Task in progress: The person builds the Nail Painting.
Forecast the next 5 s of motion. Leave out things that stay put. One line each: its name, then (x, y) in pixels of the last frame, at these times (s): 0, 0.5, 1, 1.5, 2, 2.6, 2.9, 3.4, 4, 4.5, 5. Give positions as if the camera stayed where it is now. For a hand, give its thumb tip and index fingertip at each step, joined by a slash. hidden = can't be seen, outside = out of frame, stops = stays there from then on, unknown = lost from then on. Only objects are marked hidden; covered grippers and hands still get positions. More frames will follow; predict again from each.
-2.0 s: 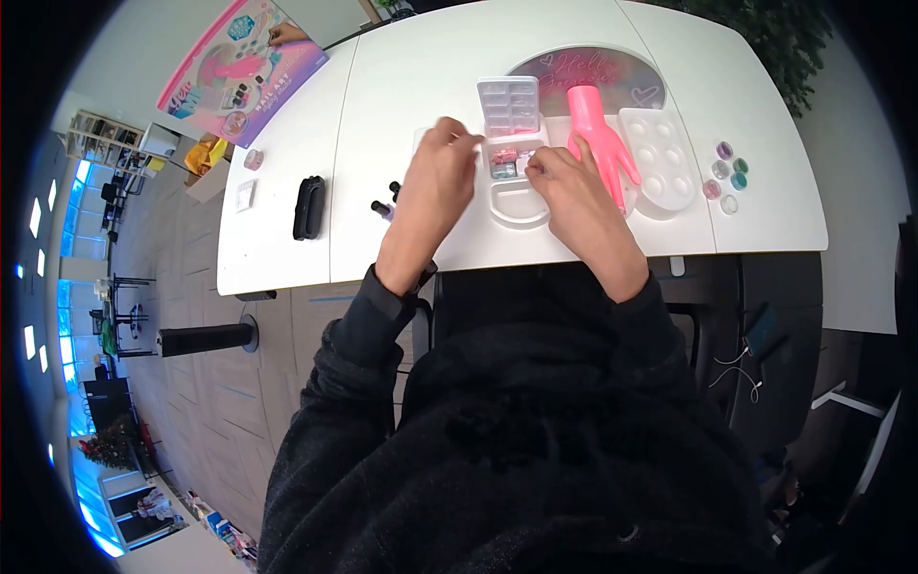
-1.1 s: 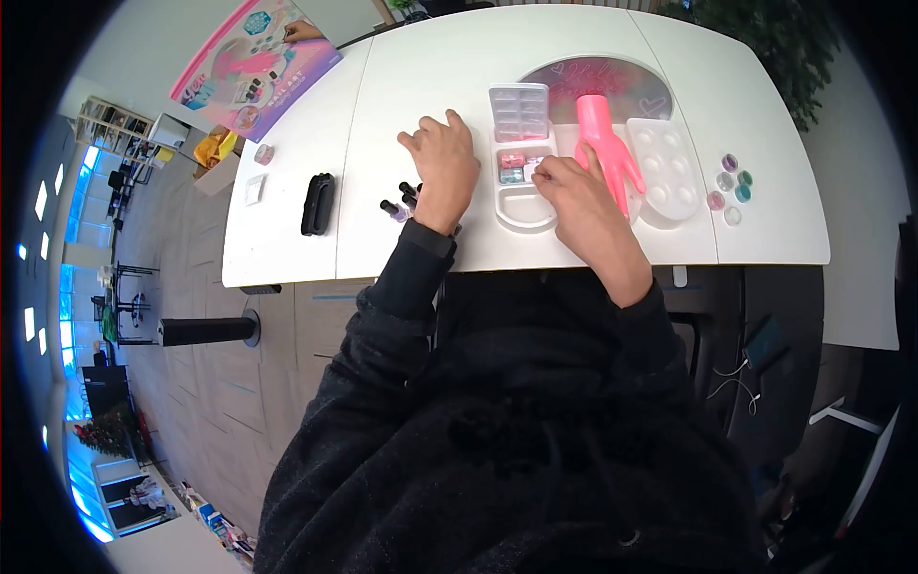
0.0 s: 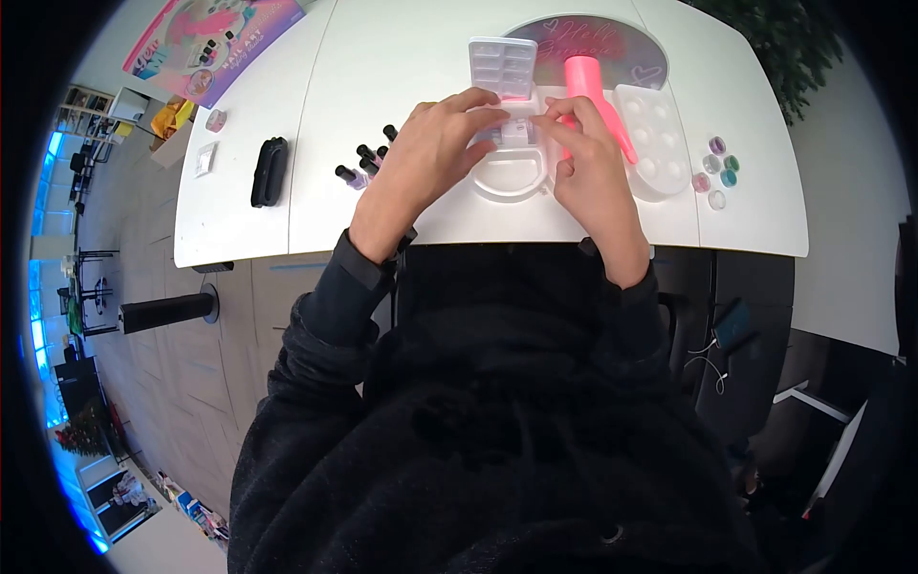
clear plastic lid: (509, 123) (513, 133) (507, 130) (514, 123) (509, 125) (479, 111) (455, 95) (515, 113) (456, 110) (452, 103) (491, 117)
left hand: (484, 142)/(501, 109) (488, 140)/(509, 115) (490, 141)/(505, 110) (509, 159)/(527, 132) (490, 138)/(513, 121) (475, 132)/(500, 71) (456, 118)/(459, 70) (497, 126)/(512, 94) (464, 113)/(456, 84) (476, 112)/(471, 80) (503, 126)/(499, 91)
right hand: (575, 158)/(531, 119) (559, 158)/(531, 135) (603, 139)/(586, 75) (582, 147)/(595, 107) (580, 146)/(594, 107) (575, 142)/(590, 107) (571, 141)/(574, 103) (562, 136)/(553, 117) (519, 123)/(512, 120) (521, 120)/(521, 119) (539, 113)/(530, 105)

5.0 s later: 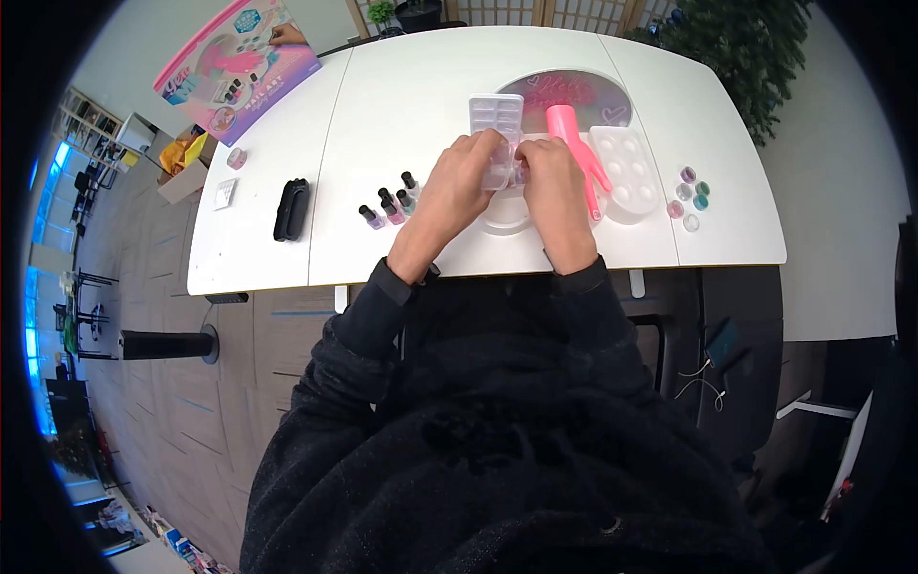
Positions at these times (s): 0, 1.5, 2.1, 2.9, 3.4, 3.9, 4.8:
clear plastic lid: (496, 162) (476, 151) (477, 152) (510, 174) (478, 156) (487, 164) (494, 168)
small clear pot of purple beads: (519, 171) hidden (512, 170) (529, 152) (517, 166) stops
left hand: (503, 173)/(499, 143) (489, 156)/(475, 133) (489, 157)/(477, 134) (499, 186)/(512, 156) (480, 158)/(483, 140) (486, 170)/(491, 152) (492, 177)/(496, 157)
right hand: (532, 160)/(524, 154) (519, 170)/(512, 166) (518, 178)/(515, 173) (534, 160)/(526, 136) (525, 169)/(518, 153) stops

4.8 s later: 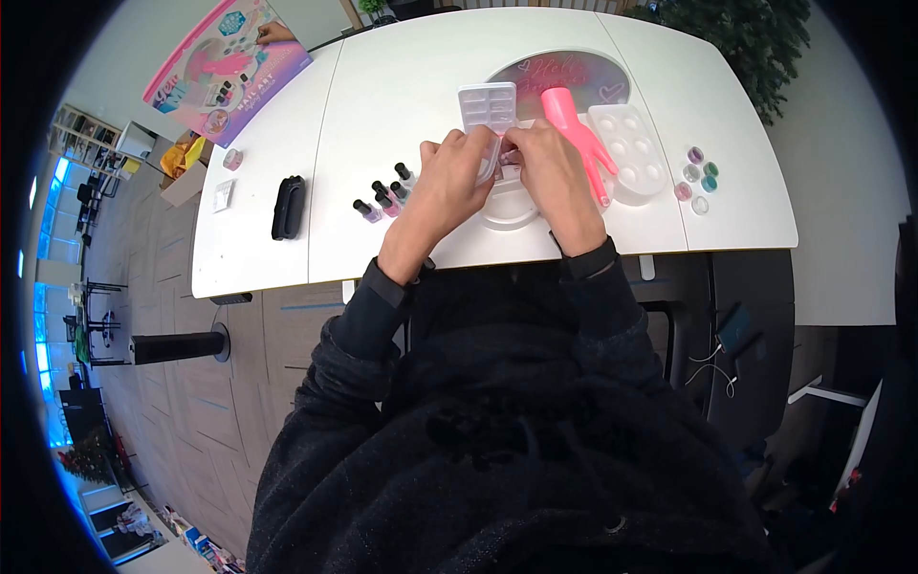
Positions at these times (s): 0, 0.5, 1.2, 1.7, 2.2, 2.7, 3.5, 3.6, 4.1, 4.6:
clear plastic lid: (489, 155) (490, 157) (486, 144) (473, 139) (486, 156) (488, 143) (508, 154) (511, 154) (509, 154) (492, 145)
left hand: (488, 165)/(490, 143) (490, 168)/(493, 147) (490, 163)/(465, 99) (476, 167)/(468, 108) (481, 185)/(476, 132) (488, 159)/(486, 107) (505, 177)/(510, 133) (503, 176)/(510, 137) (489, 171)/(509, 139) (357, 207)/(350, 162)
right hand: (519, 150)/(514, 142) (522, 149)/(513, 142) (530, 158)/(520, 148) (523, 162)/(495, 147) (531, 164)/(505, 148) (526, 178)/(497, 165) (564, 157)/(550, 141) (567, 157)/(558, 139) (562, 175)/(547, 156) (547, 176)/(536, 156)

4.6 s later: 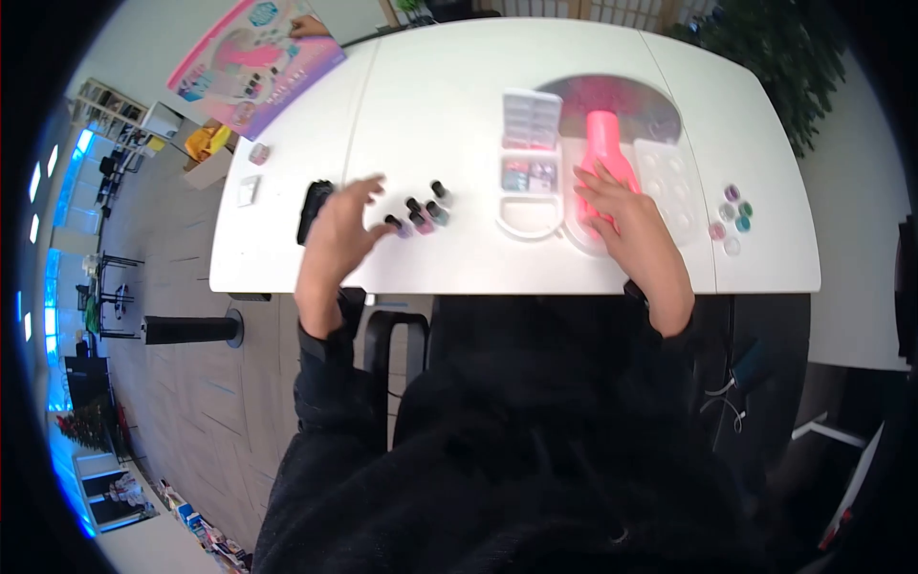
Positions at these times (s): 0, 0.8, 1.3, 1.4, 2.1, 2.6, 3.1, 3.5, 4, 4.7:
lavender nail polish bottle: (397, 225) (473, 207) (511, 206) stops
light pink nail polish bottle: (416, 208) (416, 208) (416, 208) (416, 208) (413, 206) (414, 158) (536, 207) stops
silver nail polish bottle: (442, 194) (442, 194) (442, 194) (442, 194) (442, 194) (442, 194) (442, 194) (442, 194) (442, 194) (552, 199)
left hand: (387, 222)/(382, 175) (473, 210)/(473, 188) (514, 207)/(517, 193) (518, 208)/(521, 191) (405, 210)/(417, 191) (405, 150)/(405, 127) (529, 210)/(537, 189) (531, 207)/(541, 186) (439, 184)/(438, 164) (554, 204)/(558, 187)

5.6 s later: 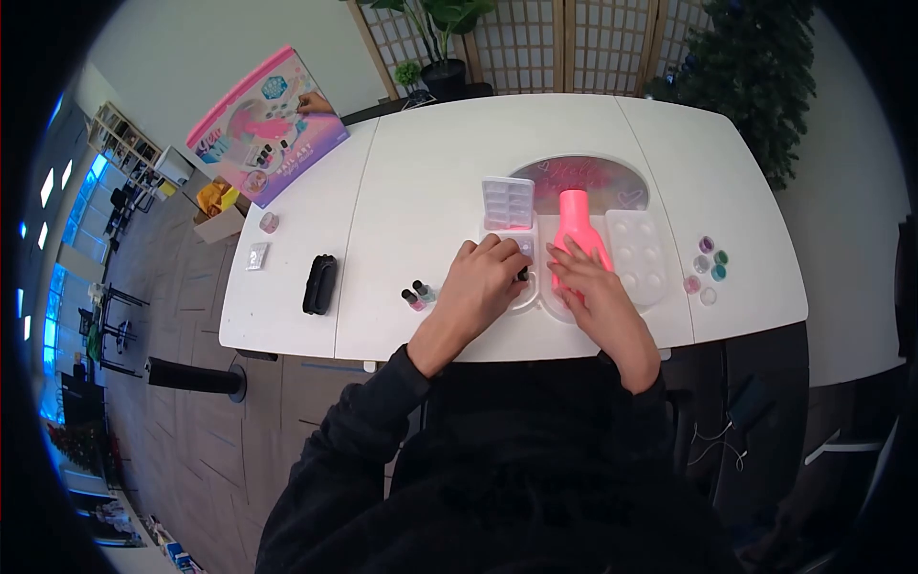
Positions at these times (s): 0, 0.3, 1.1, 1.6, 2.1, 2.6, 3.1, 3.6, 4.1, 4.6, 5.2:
hot pink nail polish bottle: (412, 300) (412, 300) (411, 286) (463, 288) (509, 285) (507, 285) (503, 294) (500, 292) (506, 292) (507, 283) (506, 277)
teal nail polish bottle: (423, 291) (424, 289) (425, 285) (476, 287) (530, 286) (535, 287) (536, 288) (535, 286) (543, 277) (530, 277) (531, 273)
left hand: (518, 284)/(525, 261) (508, 280)/(513, 242) (424, 293)/(422, 278) (468, 297)/(476, 278) (498, 288)/(500, 271) (502, 293)/(505, 261) (501, 294)/(508, 275) (481, 284)/(501, 273) (492, 268)/(510, 243) (505, 284)/(515, 259) (505, 286)/(516, 257)
right hand: (561, 285)/(551, 265) (560, 285)/(551, 266) (560, 285)/(550, 265) (513, 306)/(508, 260) (524, 298)/(525, 266) (531, 300)/(532, 272) (531, 302)/(534, 272) (531, 302)/(532, 268) (538, 288)/(543, 260) (533, 282)/(534, 266) (532, 278)/(529, 258)

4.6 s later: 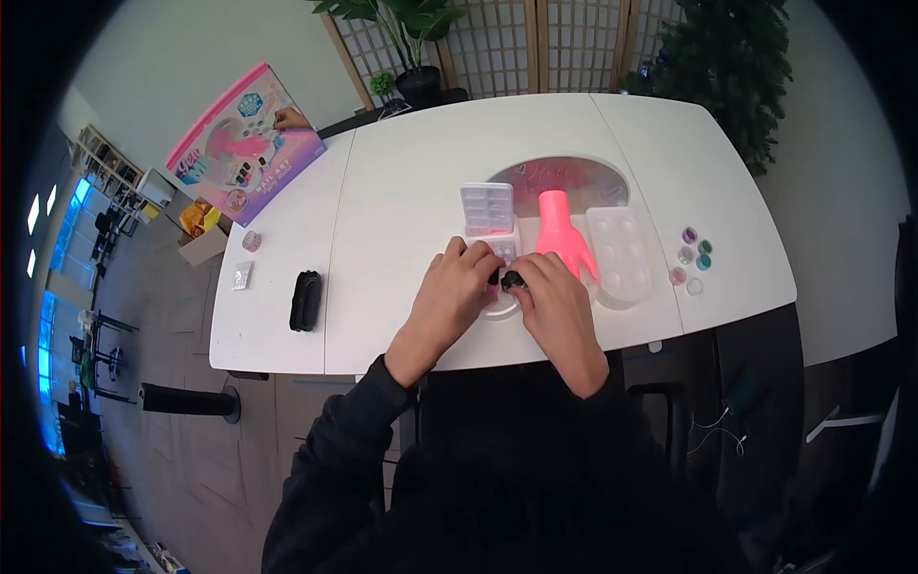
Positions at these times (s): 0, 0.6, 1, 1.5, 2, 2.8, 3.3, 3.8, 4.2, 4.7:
hot pink nail polish bottle: (491, 288) (490, 282) (472, 282) (446, 283) (477, 289) (488, 295) (480, 291) (473, 287) stops
teal nail polish bottle: (514, 281) (515, 277) (526, 276) (517, 287) (504, 290) (501, 291) (493, 288) (485, 285) stops
purple glitter jar: (688, 235) (688, 235) (688, 235) (688, 235) (688, 235) (688, 235) (688, 235) (688, 235) (684, 231) (651, 218)
left hand: (489, 290)/(497, 264) (489, 291)/(498, 262) (464, 290)/(480, 241) (446, 279)/(447, 250) (471, 291)/(478, 278) (484, 297)/(490, 284) (547, 305)/(564, 274) stops
right hand: (517, 287)/(517, 271) (515, 282)/(511, 262) (525, 284)/(517, 256) (521, 284)/(519, 259) (509, 289)/(504, 270) (505, 293)/(502, 277) (583, 288)/(595, 263) (649, 248)/(653, 234) (681, 231)/(680, 215) (648, 220)/(649, 205)

